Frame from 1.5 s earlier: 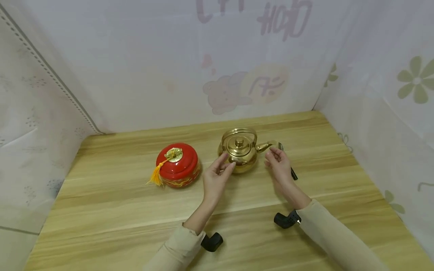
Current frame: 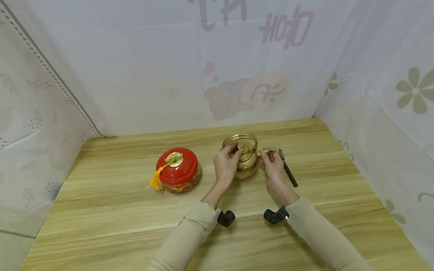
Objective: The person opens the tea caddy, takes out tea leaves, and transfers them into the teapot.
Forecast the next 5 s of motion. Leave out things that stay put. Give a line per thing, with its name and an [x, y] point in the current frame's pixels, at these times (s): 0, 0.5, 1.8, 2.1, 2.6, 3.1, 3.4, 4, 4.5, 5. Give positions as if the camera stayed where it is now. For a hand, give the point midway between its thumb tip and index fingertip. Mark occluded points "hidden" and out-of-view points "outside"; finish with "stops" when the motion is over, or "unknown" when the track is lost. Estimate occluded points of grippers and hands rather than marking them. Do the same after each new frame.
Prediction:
gold teapot lid: [241, 151] [241, 151] [230, 195] [230, 201] [230, 202] [230, 202] [226, 204] stops
left hand: [235, 145] [235, 145] [225, 192] [225, 199] [225, 201] [222, 200] [203, 192] [162, 161] [164, 158] [166, 158]
right hand: [258, 151] [258, 151] [258, 150] [258, 150] [258, 150] [262, 151] [277, 159] [205, 161] [187, 163] [184, 163]

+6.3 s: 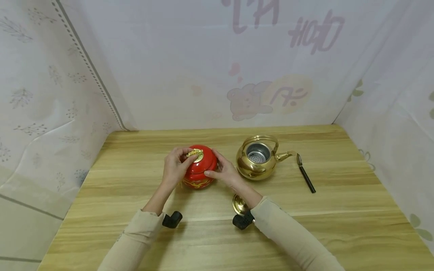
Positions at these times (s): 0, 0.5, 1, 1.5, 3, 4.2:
red caddy lid with yellow tassel: [198, 160] [193, 154] [170, 172] [155, 193] [158, 206] [159, 205]
left hand: [189, 155] [182, 151] [160, 168] [144, 193] [147, 204] [147, 197]

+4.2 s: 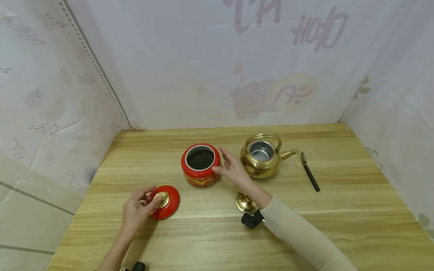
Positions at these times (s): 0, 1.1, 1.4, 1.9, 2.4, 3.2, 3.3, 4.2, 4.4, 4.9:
dark-handled tea scoop: [310, 172] [310, 172] [310, 172] [310, 172] [309, 172] [308, 170] [310, 170] [335, 152] [308, 150] [239, 155]
left hand: [153, 194] [177, 162] [179, 162] [183, 162] stops
right hand: [211, 157] [299, 169] [315, 178] [317, 185] [314, 188] [320, 185] [323, 182] [359, 158] [330, 154] [250, 151]

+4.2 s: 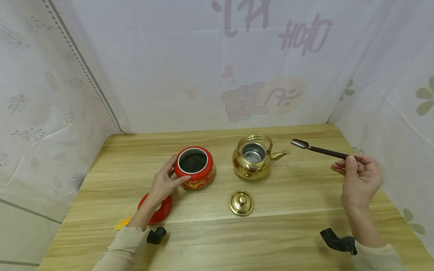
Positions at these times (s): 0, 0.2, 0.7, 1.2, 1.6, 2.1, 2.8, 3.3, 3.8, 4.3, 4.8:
dark-handled tea scoop: [323, 151] [297, 150] [230, 156] [209, 157] [206, 159] [205, 160] [204, 161] [206, 162] [210, 159] [218, 156] [244, 153]
right hand: [346, 157] [319, 154] [242, 153] [213, 152] [206, 154] [202, 162] [200, 162] [206, 160] [214, 158] [225, 156] [259, 155]

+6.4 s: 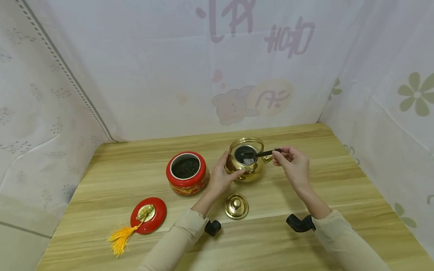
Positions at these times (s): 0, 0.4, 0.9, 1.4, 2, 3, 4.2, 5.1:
dark-handled tea scoop: [263, 154] [262, 154] [264, 156] [257, 157] [218, 162] [198, 164] stops
left hand: [231, 160] [230, 160] [230, 161] [225, 170] [172, 179] [169, 174] stops
right hand: [270, 152] [267, 151] [274, 154] [268, 156] [227, 159] [197, 162] [192, 166] [201, 164]

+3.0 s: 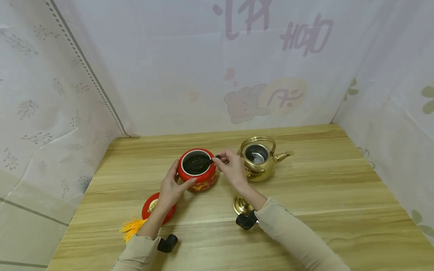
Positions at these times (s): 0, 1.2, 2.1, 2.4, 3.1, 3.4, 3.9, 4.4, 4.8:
dark-handled tea scoop: [210, 161] [208, 162] [210, 163] [213, 162] [225, 161] [244, 162] [275, 159] [281, 157] [281, 157]
left hand: [180, 169] [180, 169] [180, 169] [181, 169] [180, 169] [183, 163] [220, 159] [237, 158] [240, 157]
right hand: [208, 159] [203, 163] [212, 161] [216, 161] [236, 161] [256, 163] [289, 162] [294, 160] [294, 159]

